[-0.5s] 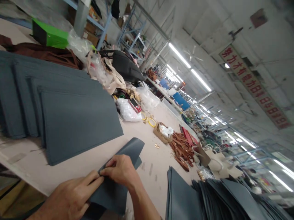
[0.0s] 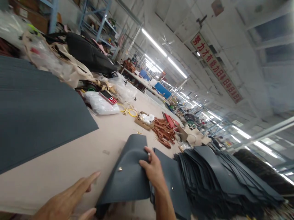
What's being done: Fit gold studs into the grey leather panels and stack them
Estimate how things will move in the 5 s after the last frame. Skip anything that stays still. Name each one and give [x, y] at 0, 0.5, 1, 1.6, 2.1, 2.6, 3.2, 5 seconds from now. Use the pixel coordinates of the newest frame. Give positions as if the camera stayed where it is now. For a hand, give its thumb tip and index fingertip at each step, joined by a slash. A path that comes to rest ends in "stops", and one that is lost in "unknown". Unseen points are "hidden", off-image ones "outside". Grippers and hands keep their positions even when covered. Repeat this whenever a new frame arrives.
grey leather panel: [126, 172] [153, 164] [153, 164] hidden hidden hidden hidden hidden
grey leather panel: [41, 125] [41, 125] [41, 125] [41, 125] [41, 125] [28, 163] [30, 179] [99, 161]
handful of gold studs: hidden [66, 199] [47, 203] [19, 196] outside outside hidden hidden

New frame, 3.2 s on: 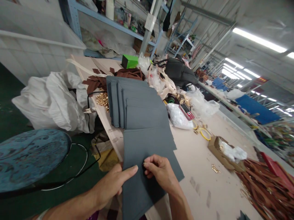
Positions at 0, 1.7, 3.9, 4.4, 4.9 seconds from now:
grey leather panel: [147, 168] [181, 182] hidden hidden hidden
grey leather panel: [146, 115] [146, 115] [146, 115] [146, 115] [147, 133]
left hand: [140, 166]/[139, 169] [140, 196]/[164, 181] [174, 219]/[179, 186] outside/[170, 179] [124, 159]/[126, 148]
right hand: [143, 162]/[145, 165] [225, 165]/[221, 166] unknown

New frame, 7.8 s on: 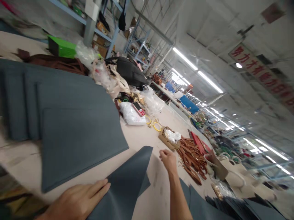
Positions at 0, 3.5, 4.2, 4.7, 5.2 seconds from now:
grey leather panel: hidden outside [182, 212] [182, 212] hidden
handful of gold studs: hidden hidden [92, 215] [77, 203] [64, 191]
right hand: [161, 151]/[159, 153] outside [98, 217]/outside [89, 206]/[78, 208] [73, 180]/[61, 184]

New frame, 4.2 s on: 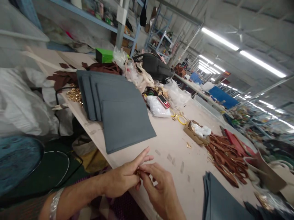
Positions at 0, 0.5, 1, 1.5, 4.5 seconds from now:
grey leather panel: [128, 124] [128, 124] [128, 124] [126, 146] [157, 167]
handful of gold studs: [138, 172] [128, 163] [119, 154] hidden hidden
left hand: [141, 182]/[148, 147] [132, 171]/[141, 144] [123, 153]/[127, 138] [95, 154]/[97, 156] [131, 174]/[145, 162]
right hand: [143, 174]/[136, 174] [136, 167]/[130, 166] [124, 148]/[118, 149] [128, 148]/[122, 152] [191, 144]/[192, 147]

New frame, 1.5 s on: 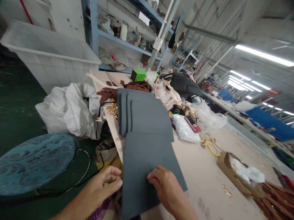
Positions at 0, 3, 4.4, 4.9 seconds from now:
grey leather panel: [149, 170] [187, 215] [181, 218] outside
left hand: [124, 177]/[122, 176] [154, 214]/[172, 202] [155, 202]/[171, 203] outside
right hand: [153, 175]/[147, 179] [239, 194]/[240, 199] [169, 192]/[172, 191] outside

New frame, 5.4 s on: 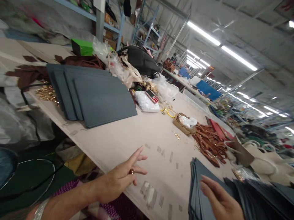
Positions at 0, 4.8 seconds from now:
grey leather panel: [107, 101] [146, 147]
left hand: [137, 174]/[141, 147] [130, 171]/[132, 161]
right hand: [206, 188]/[204, 181] [161, 134]/[162, 135]

